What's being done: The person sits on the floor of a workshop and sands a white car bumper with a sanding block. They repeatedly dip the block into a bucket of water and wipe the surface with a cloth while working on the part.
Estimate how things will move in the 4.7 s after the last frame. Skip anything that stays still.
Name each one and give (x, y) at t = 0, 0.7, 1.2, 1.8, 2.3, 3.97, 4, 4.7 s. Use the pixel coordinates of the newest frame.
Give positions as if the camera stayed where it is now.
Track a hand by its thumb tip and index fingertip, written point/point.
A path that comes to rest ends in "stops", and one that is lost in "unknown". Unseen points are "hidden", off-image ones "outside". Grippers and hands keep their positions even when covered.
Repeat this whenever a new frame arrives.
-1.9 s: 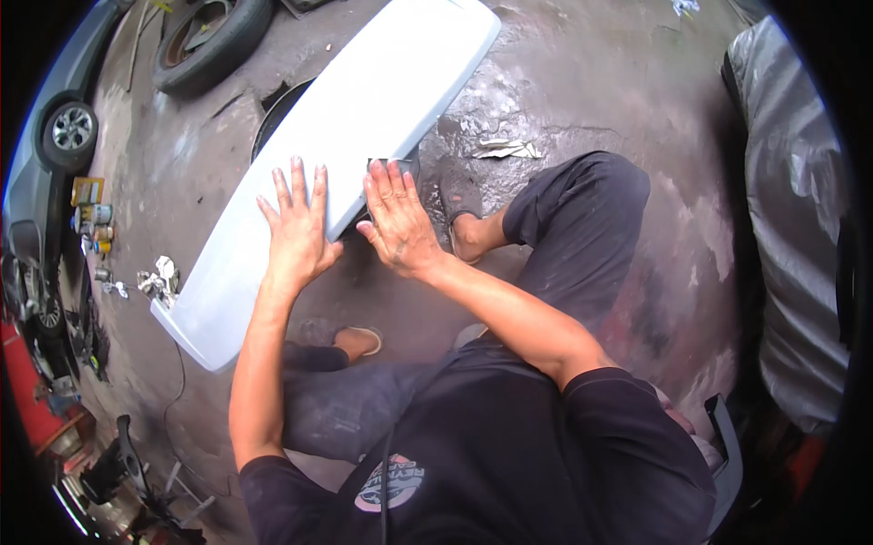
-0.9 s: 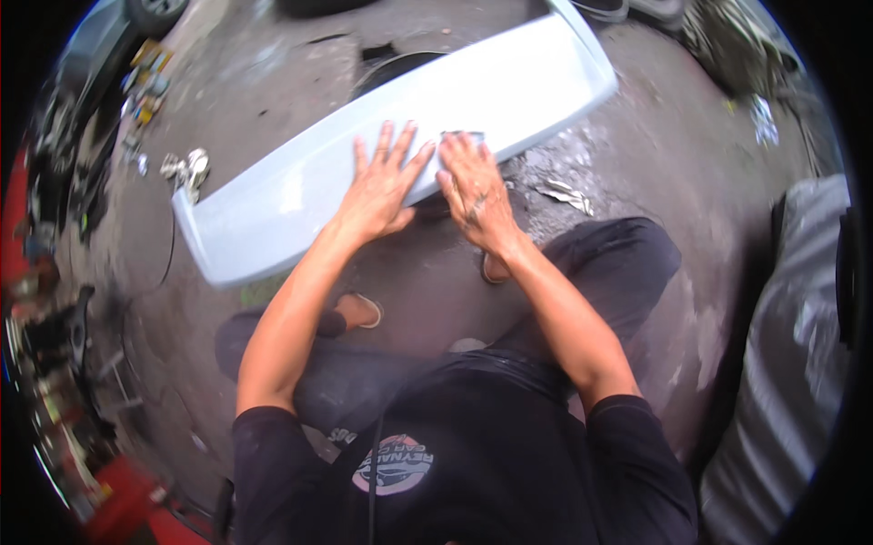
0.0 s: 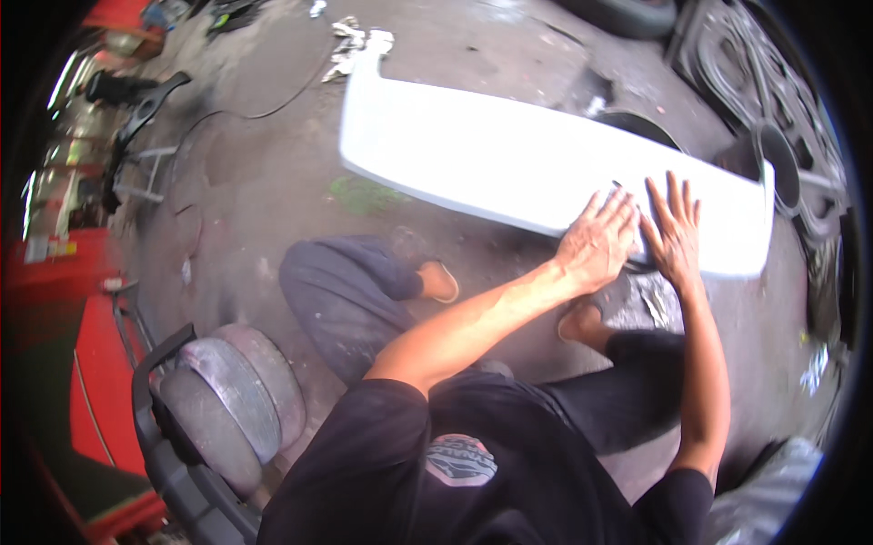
sanding block with dark sandpaper: (617, 198) (380, 106) (382, 93) (424, 109) (496, 143) (382, 99) (389, 103) (458, 182)
left hand: (625, 245)/(633, 211) (394, 115)/(381, 100) (397, 105)/(388, 90) (430, 121)/(426, 102) (499, 172)/(495, 141) (404, 113)/(397, 98) (402, 113)/(393, 97) (475, 208)/(455, 179)

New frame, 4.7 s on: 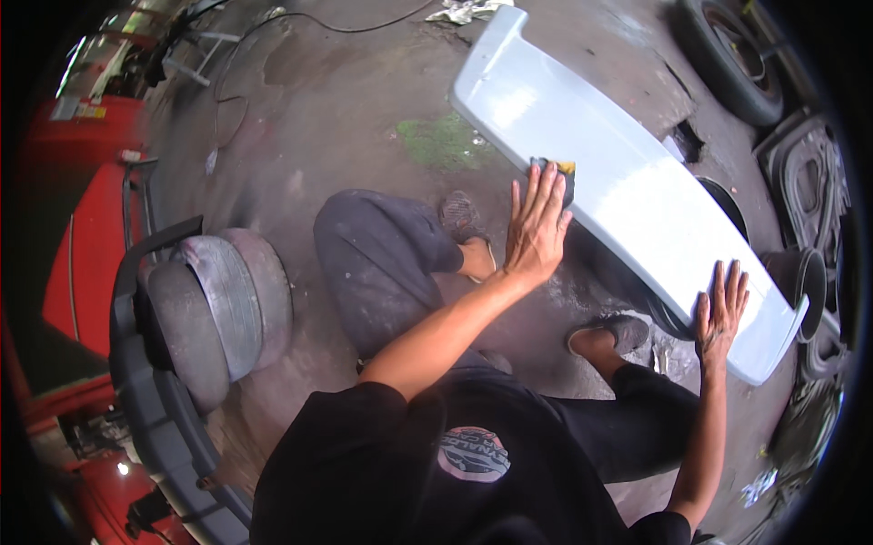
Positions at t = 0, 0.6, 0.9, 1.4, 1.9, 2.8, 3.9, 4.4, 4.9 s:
white-grey car bumper panel: (630, 198) (626, 189) (633, 201) (662, 214) (666, 218) (669, 214) (667, 212) (660, 218) (655, 215)
sanding block with dark sandpaper: (555, 180) (454, 80) (451, 93) (489, 140) (512, 127) (512, 76) (522, 84) (515, 51) (531, 52)
left hand: (562, 212)/(553, 175) (458, 87)/(451, 80) (456, 97)/(454, 93) (501, 158)/(491, 137) (520, 142)/(510, 126) (525, 93)/(512, 79) (533, 98)/(519, 80) (521, 61)/(514, 51) (541, 67)/(527, 44)
right hand: (705, 293)/(720, 263) (701, 219)/(711, 191) (639, 130)/(651, 149) (596, 107)/(620, 128) (613, 103)/(639, 129) (604, 103)/(630, 130) (605, 115)/(628, 141) (603, 112)/(625, 135) (598, 108)/(620, 136)

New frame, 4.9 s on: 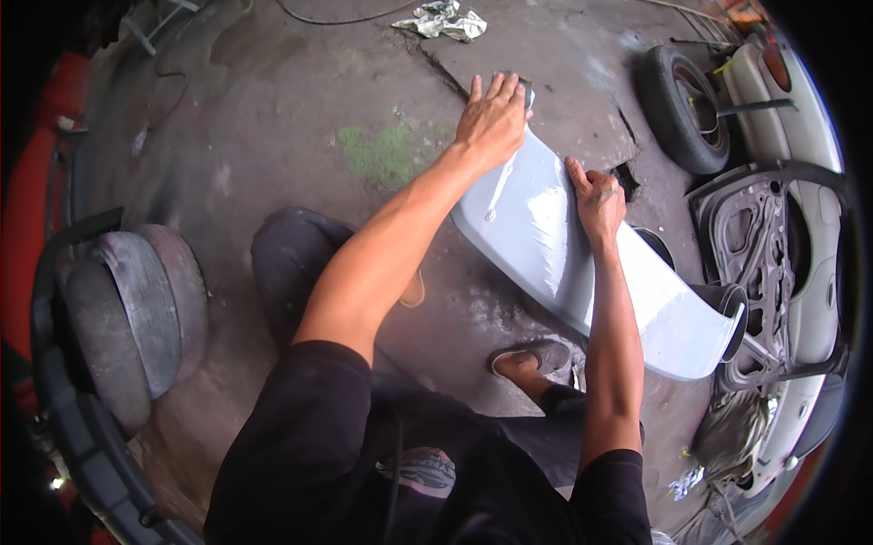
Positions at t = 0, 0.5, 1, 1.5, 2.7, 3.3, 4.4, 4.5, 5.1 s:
white-grey car bumper panel: (600, 266) (605, 271) (605, 269) (603, 279) (612, 281) (619, 271) (673, 280) (679, 285) (654, 244)
sanding block with dark sandpaper: (521, 94) (502, 160) (456, 177) (456, 190) (620, 264) (655, 369) (695, 361) (700, 364) (658, 248)
left hand: (526, 112)/(519, 85) (512, 183)/(501, 153) (455, 188)/(456, 185) (467, 215)/(461, 200) (515, 264)/(554, 220) (529, 263)/(577, 244) (576, 181)/(594, 157) (579, 181)/(598, 157) (607, 149)/(574, 122)
right hand: (569, 162)/(580, 188) (573, 167)/(587, 189) (575, 162)/(589, 185) (576, 166)/(587, 186) (603, 291)/(617, 268) (672, 377)/(668, 364) (696, 364)/(710, 359) (698, 367)/(713, 361) (643, 277)/(663, 252)

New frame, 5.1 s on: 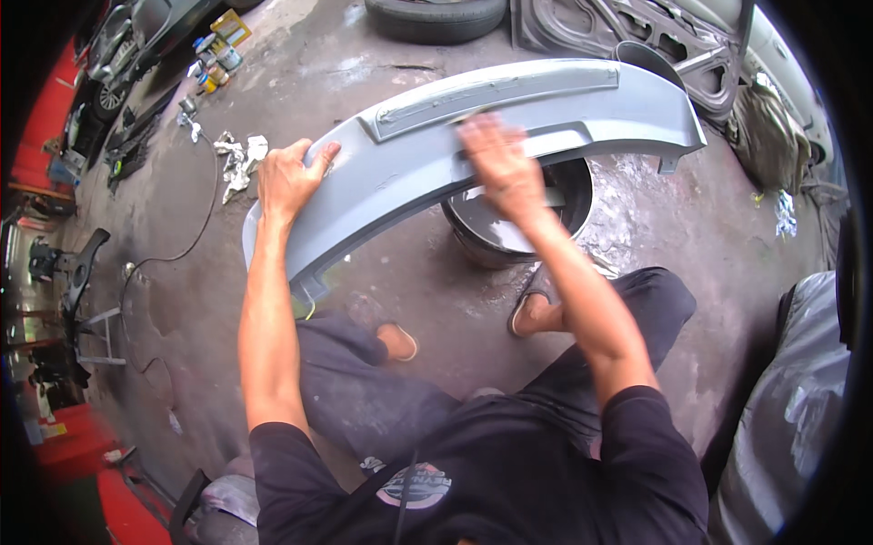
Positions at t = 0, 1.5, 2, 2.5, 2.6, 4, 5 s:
white-grey car bumper panel: (464, 134) (497, 127) (498, 130) (521, 130) (523, 128) (517, 117) (505, 127)
sanding block with dark sandpaper: (473, 131) (548, 138) (596, 124) (573, 159) (573, 156) (589, 154) (577, 142)
left hand: (339, 146)/(311, 160) (344, 136)/(314, 150) (332, 138)/(306, 153) (403, 132)/(373, 112) (440, 123)/(406, 99) (526, 94)/(483, 63) (533, 101)/(487, 77)
right hand: (495, 161)/(479, 128) (536, 169)/(535, 139) (608, 156)/(597, 125) (572, 193)/(563, 163) (571, 193)/(563, 162) (611, 176)/(599, 155) (574, 136)/(581, 126)

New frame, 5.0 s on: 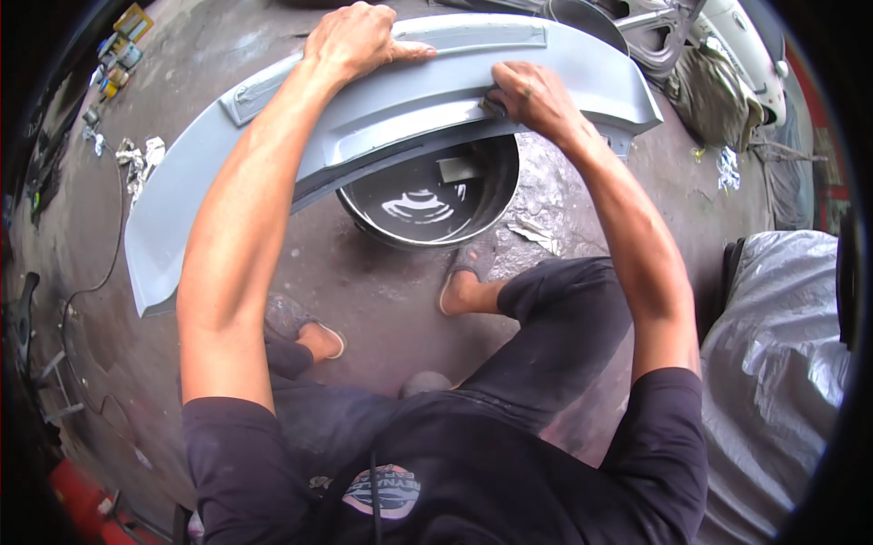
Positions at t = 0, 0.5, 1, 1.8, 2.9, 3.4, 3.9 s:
white-grey car bumper panel: (402, 95) (398, 94) (400, 96) (434, 90) (423, 90) (425, 92) (414, 96)
sanding block with dark sandpaper: (494, 104) (488, 101) (410, 108) (568, 79) (593, 109) (606, 91) (584, 43)
left hand: (436, 60)/(379, 38) (430, 55)/(386, 34) (432, 51)/(394, 30) (385, 48)/(341, 49) (334, 74)/(280, 81) (305, 83)/(258, 97) (313, 88)/(269, 96)
right hand: (490, 97)/(498, 84) (485, 91)/(498, 81) (401, 110)/(424, 101) (513, 102)/(521, 66) (552, 112)/(575, 96) (549, 81)/(576, 69) (562, 53)/(585, 37)

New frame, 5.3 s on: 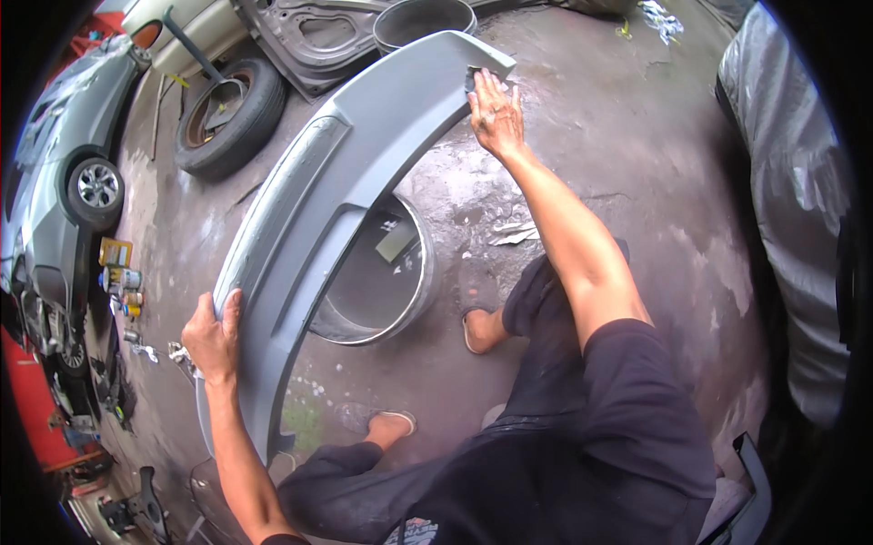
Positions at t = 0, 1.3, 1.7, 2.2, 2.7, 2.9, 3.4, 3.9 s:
white-grey car bumper panel: (300, 234) (319, 239) (313, 264) (293, 284) (284, 295) (272, 313) (268, 318) (282, 307)
sanding block with dark sandpaper: (482, 80) (367, 170) (366, 178) (279, 320) (250, 317) (249, 316) (239, 410) (243, 432)
left hand: (231, 292)/(216, 310) (259, 246)/(256, 264) (237, 309)/(225, 306) (234, 433)/(239, 423) (244, 430)/(242, 423) (236, 430)/(242, 423) (223, 440)/(244, 434) (227, 437)/(244, 417)
right hand: (462, 97)/(472, 72) (382, 202)/(372, 175) (372, 196)/(367, 180) (290, 334)/(278, 318) (261, 334)/(250, 316) (260, 333)/(252, 316) (252, 423)/(234, 408) (255, 446)/(241, 427)

